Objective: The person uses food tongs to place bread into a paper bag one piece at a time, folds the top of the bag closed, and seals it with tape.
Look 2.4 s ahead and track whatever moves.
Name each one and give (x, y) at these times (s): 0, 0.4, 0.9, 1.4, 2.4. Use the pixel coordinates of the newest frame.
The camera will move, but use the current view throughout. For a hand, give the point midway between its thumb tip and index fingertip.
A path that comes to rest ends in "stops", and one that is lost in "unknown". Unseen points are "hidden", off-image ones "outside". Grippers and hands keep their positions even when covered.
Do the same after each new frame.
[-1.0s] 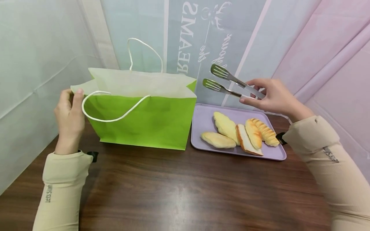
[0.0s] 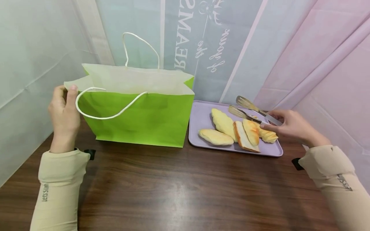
metal food tongs: (257, 114) (261, 123) (269, 131) (272, 135) (269, 135)
right hand: (268, 121) (273, 129) (279, 139) (282, 145) (282, 148)

